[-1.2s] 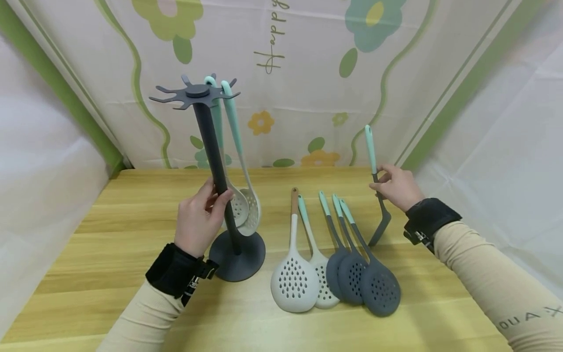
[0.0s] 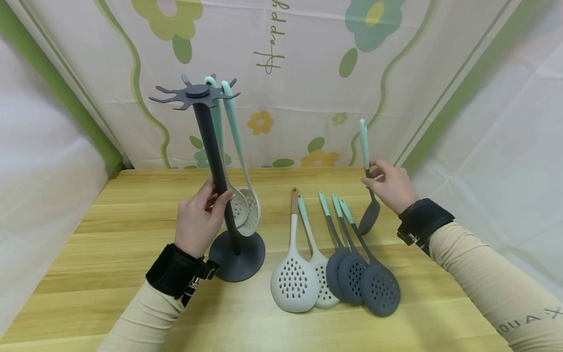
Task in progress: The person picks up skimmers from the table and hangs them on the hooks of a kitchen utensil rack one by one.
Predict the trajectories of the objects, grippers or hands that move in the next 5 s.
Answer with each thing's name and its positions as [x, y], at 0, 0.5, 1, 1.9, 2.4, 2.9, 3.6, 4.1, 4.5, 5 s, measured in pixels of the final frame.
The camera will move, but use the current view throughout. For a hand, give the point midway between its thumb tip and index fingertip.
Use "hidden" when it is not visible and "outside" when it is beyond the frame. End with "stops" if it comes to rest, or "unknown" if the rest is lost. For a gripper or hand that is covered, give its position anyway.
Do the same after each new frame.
small gray skimmer with mint handle: [369, 180] [365, 177] [355, 176] [332, 182] [315, 176] [307, 170] [297, 170] [290, 170] [284, 169] [278, 168]
right hand: [366, 174] [361, 173] [353, 173] [328, 182] [310, 175] [302, 171] [291, 172] [284, 173] [277, 171] [272, 171]

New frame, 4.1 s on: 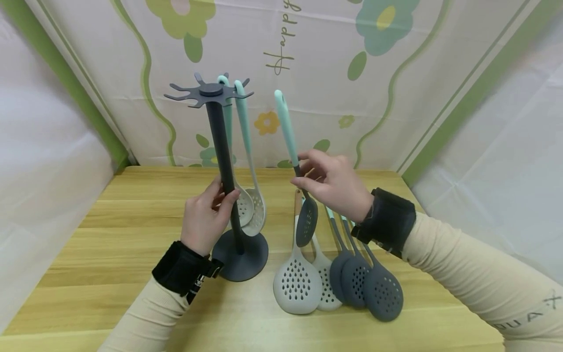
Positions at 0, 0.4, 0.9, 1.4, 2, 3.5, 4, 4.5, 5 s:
small gray skimmer with mint handle: [298, 171] [292, 170] [286, 169] [283, 170] [268, 174] [251, 173] stops
right hand: [292, 174] [286, 171] [281, 171] [276, 172] [261, 174] [267, 178] [311, 170] [343, 178] [358, 196]

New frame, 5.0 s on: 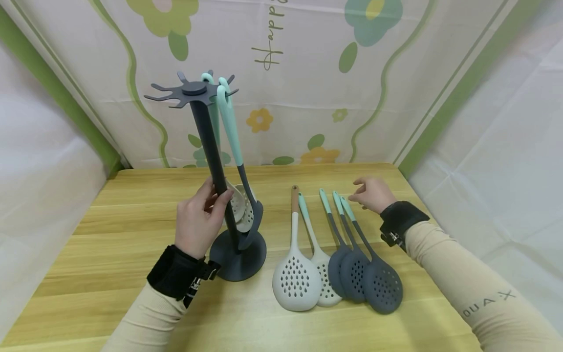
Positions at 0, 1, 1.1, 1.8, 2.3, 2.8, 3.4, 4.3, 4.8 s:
large gray skimmer with mint handle: [370, 250] [370, 250] [370, 250] [370, 250] [371, 250] [370, 250] [370, 249] [370, 243] [367, 237]
right hand: [353, 191] [359, 215] [360, 217] [358, 229] [358, 239] [358, 239] [359, 237] [357, 228] [353, 220]

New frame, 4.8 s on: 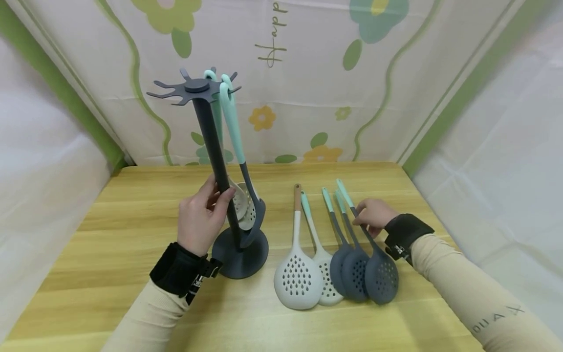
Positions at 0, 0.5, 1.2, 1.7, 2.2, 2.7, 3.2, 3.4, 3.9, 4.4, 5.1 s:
dark gray utensil rack: [220, 173] [219, 173] [220, 174] [220, 175] [220, 175] [220, 175] [220, 175] [221, 176] [224, 175] [228, 174] [231, 175]
large gray skimmer with mint handle: [369, 237] [363, 226] [355, 212] [356, 207] [359, 199] [359, 193] [355, 185] [354, 178] [347, 172] [339, 164] [319, 162]
left hand: [230, 187] [229, 187] [229, 188] [229, 189] [230, 190] [231, 191] [231, 193] [232, 196] [234, 193] [237, 193] [241, 193]
right hand: [356, 220] [350, 208] [343, 193] [344, 188] [348, 177] [350, 173] [349, 168] [349, 165] [341, 163] [332, 158] [312, 161]

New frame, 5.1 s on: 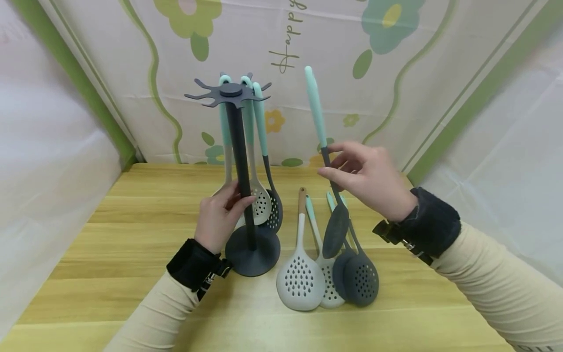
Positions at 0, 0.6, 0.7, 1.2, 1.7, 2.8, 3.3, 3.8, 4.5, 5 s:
large gray skimmer with mint handle: [329, 165] [315, 168] [313, 169] [309, 172] [307, 173] [296, 180] [289, 179] [281, 176] [275, 174] [274, 174]
right hand: [322, 164] [311, 168] [311, 168] [306, 172] [305, 174] [294, 181] [286, 181] [278, 180] [272, 181] [269, 182]

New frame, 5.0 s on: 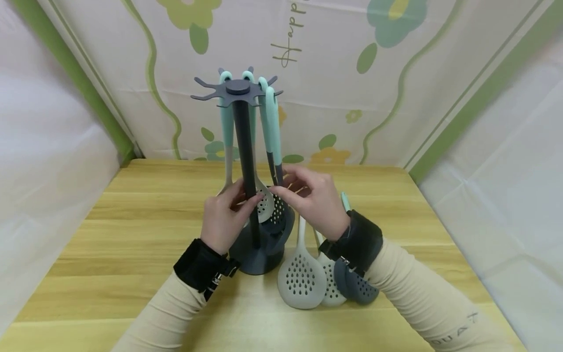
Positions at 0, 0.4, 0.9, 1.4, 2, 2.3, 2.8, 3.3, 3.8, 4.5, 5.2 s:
large gray skimmer with mint handle: [280, 176] [279, 176] [279, 176] [284, 175] [297, 167] stops
left hand: [257, 190] [257, 190] [258, 184] [257, 184] [258, 186] [258, 188] [261, 184] [262, 183] stops
right hand: [272, 181] [271, 183] [270, 183] [274, 184] [313, 180] [330, 182] [345, 188] [354, 195] [357, 202] [357, 214] [354, 223]

